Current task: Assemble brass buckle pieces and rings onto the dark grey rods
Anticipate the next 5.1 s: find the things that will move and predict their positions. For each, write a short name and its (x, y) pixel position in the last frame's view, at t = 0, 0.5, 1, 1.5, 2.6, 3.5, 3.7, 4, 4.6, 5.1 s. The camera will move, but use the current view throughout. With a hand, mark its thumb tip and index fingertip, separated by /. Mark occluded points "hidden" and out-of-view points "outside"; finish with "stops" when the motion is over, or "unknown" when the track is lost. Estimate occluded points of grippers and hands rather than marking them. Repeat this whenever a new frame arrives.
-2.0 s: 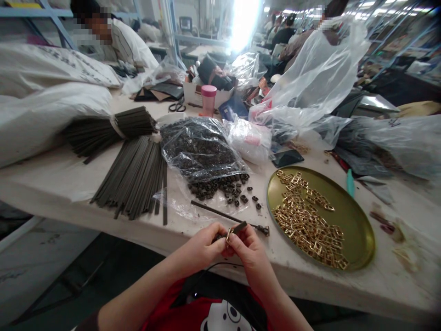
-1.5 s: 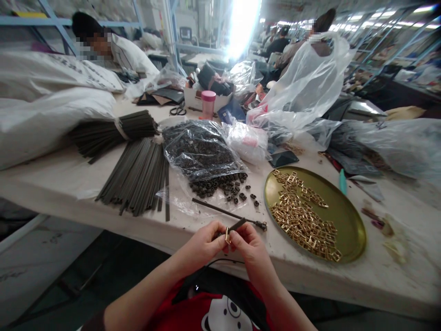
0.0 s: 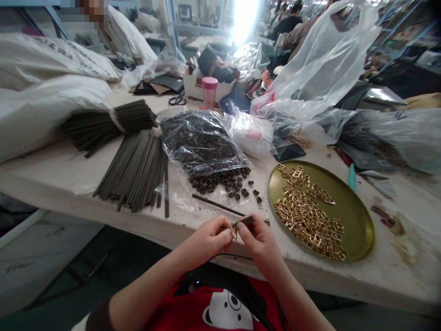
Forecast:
dark grey strap: (243, 222) (236, 241) (239, 238) (239, 242) (232, 244) (228, 230) (230, 229) (239, 229) (214, 257) (229, 221)
brass buckle: (234, 232) (231, 239) (229, 242) (235, 242) (238, 242) (230, 228) (231, 226) (235, 229) (242, 248) (240, 223)
left hand: (234, 232)/(230, 237) (232, 239)/(227, 247) (234, 243)/(231, 250) (237, 243)/(230, 251) (236, 251)/(233, 258) (227, 240)/(238, 237) (226, 237)/(238, 238) (236, 236)/(246, 217) (237, 252)/(245, 251) (238, 222)/(241, 225)
right hand: (237, 225)/(240, 231) (242, 245)/(233, 241) (248, 241)/(232, 235) (240, 237)/(239, 249) (238, 243)/(246, 241) (235, 238)/(228, 230) (239, 234)/(232, 229) (243, 231)/(244, 227) (243, 247)/(242, 235) (260, 195)/(257, 200)

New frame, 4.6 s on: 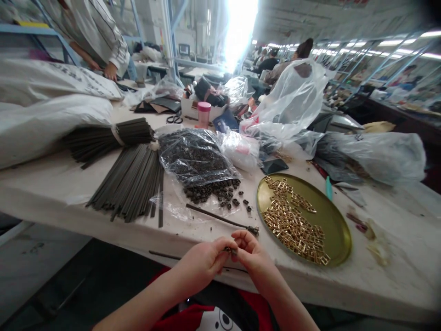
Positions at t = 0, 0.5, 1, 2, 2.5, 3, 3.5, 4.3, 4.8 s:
dark grey strap: (207, 260) (221, 227) (219, 228) (217, 232) (216, 233) (220, 245) (219, 271) (221, 262) (225, 253)
brass buckle: (232, 250) (231, 229) (228, 229) (221, 230) (225, 229) (229, 246) (229, 270) (232, 261) (231, 252)
small dark ring: (249, 209) (246, 202) (236, 213) (223, 227) (222, 229) (225, 247) (224, 269) (228, 263) (227, 251)
left hand: (228, 254)/(235, 254) (229, 227)/(232, 231) (226, 227)/(228, 232) (219, 233)/(223, 218) (222, 234)/(223, 216) (219, 251)/(229, 224) (225, 283)/(240, 241) (227, 273)/(237, 239) (225, 253)/(226, 255)
right hand: (233, 248)/(233, 239) (250, 205)/(248, 209) (237, 218)/(240, 219) (229, 230)/(223, 228) (228, 231)/(227, 221) (231, 243)/(224, 240) (229, 267)/(232, 264) (234, 262)/(231, 256) (232, 252)/(236, 251)

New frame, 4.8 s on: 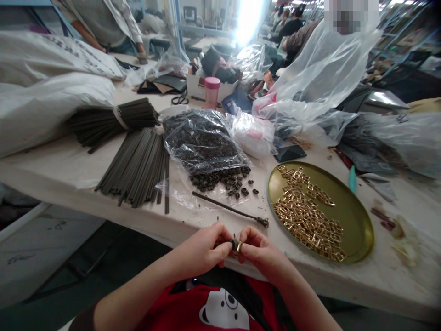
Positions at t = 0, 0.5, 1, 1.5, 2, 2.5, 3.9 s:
dark grey strap: (232, 246) (231, 251) (227, 260) (229, 249) (234, 249) (237, 265) hidden
brass buckle: (238, 246) (236, 249) (231, 257) (233, 246) (238, 246) hidden hidden
small dark ring: (234, 245) (233, 249) (228, 257) (231, 247) (235, 247) (237, 264) hidden
left hand: (232, 247)/(233, 248) (230, 251)/(229, 255) (229, 253)/(226, 260) (230, 247)/(230, 247) (235, 251)/(233, 252) (234, 271)/(235, 270) (169, 170)/(164, 166)
right hand: (240, 247)/(244, 245) (236, 256)/(236, 248) (233, 257)/(233, 258) (235, 239)/(238, 246) (239, 241)/(241, 244) (243, 266)/(237, 259) unknown

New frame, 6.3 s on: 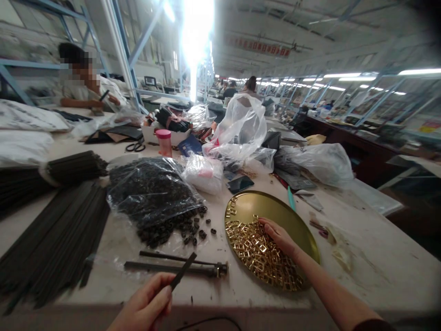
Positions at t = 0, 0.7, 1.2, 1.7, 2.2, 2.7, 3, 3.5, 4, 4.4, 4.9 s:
dark grey strap: (174, 282) outside outside outside outside outside outside (150, 290) (115, 307) outside outside
small dark ring: (213, 232) (213, 232) (213, 232) (213, 232) (213, 232) (213, 232) (213, 232) (213, 232) (201, 240) (189, 276) (190, 289)
left hand: (179, 286)/(179, 285) outside outside/(168, 324) (157, 322)/(168, 316) (34, 300)/(35, 297) outside outside/(171, 326) (174, 289)/(169, 302) (166, 278)/(168, 283) (163, 307)/(156, 322) (158, 328)/outside
right hand: (267, 225)/(260, 221) (187, 302)/(194, 311) (175, 301)/(183, 317) (179, 280)/(186, 294) (204, 325)/outside (184, 313)/outside (182, 303)/(186, 321) (194, 263)/(194, 279) (198, 244)/(197, 240) (187, 288)/(183, 275) (184, 297)/(181, 288)

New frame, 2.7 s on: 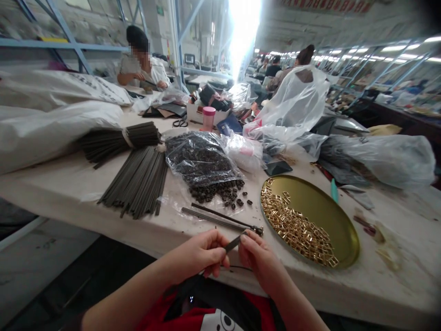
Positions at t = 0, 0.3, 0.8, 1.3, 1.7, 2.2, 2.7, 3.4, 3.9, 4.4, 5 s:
dark grey strap: (210, 263) (207, 259) (223, 227) (216, 218) (222, 229) (221, 239) (223, 230) (222, 234) (221, 234) (227, 229) (237, 224)
small dark ring: (249, 202) (249, 202) (249, 202) (243, 201) (238, 220) (238, 229) (236, 220) (232, 227) (229, 231) (234, 227) (235, 226)
left hand: (233, 255)/(231, 254) (230, 241)/(229, 243) (229, 224)/(223, 233) (227, 212)/(225, 218) (225, 230)/(220, 237) (222, 240)/(219, 246) (224, 229)/(222, 238) (223, 230)/(223, 240) (224, 232)/(221, 242) (223, 233)/(219, 241) (234, 224)/(233, 232)
right hand: (241, 237)/(245, 250) (233, 235)/(236, 246) (240, 214)/(238, 225) (244, 201)/(241, 200) (243, 222)/(236, 216) (238, 229)/(233, 225) (238, 221)/(238, 222) (235, 231)/(238, 232) (232, 231)/(232, 229) (239, 226)/(238, 224) (241, 224)/(238, 222)

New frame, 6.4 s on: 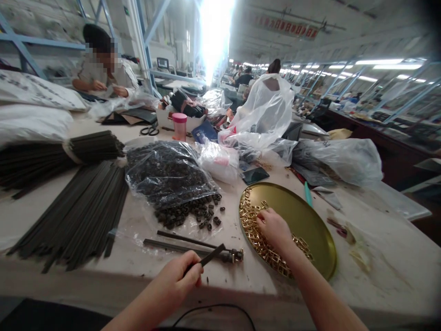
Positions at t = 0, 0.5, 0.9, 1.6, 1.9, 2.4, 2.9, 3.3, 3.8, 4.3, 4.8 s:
dark grey strap: (203, 262) (193, 251) (181, 278) (172, 279) (176, 278) (182, 283) (185, 321) outside outside (181, 310) (196, 264)
brass buckle: hidden (208, 258) (190, 298) (185, 290) (187, 284) (191, 289) outside (192, 327) (194, 321) (195, 314) (206, 271)
left hand: (202, 266)/(200, 281) (203, 254)/(200, 266) (192, 284)/(184, 297) (177, 291)/(182, 293) (179, 291)/(190, 287) (183, 295)/(189, 296) outside outside outside (190, 316)/(193, 321) (206, 268)/(207, 277)
right hand: (258, 217)/(257, 221) (209, 256)/(204, 258) (195, 297)/(191, 298) (186, 296)/(185, 300) (182, 293)/(181, 301) (187, 296)/(183, 308) outside outside outside (192, 313)/(187, 285) (208, 271)/(206, 254)

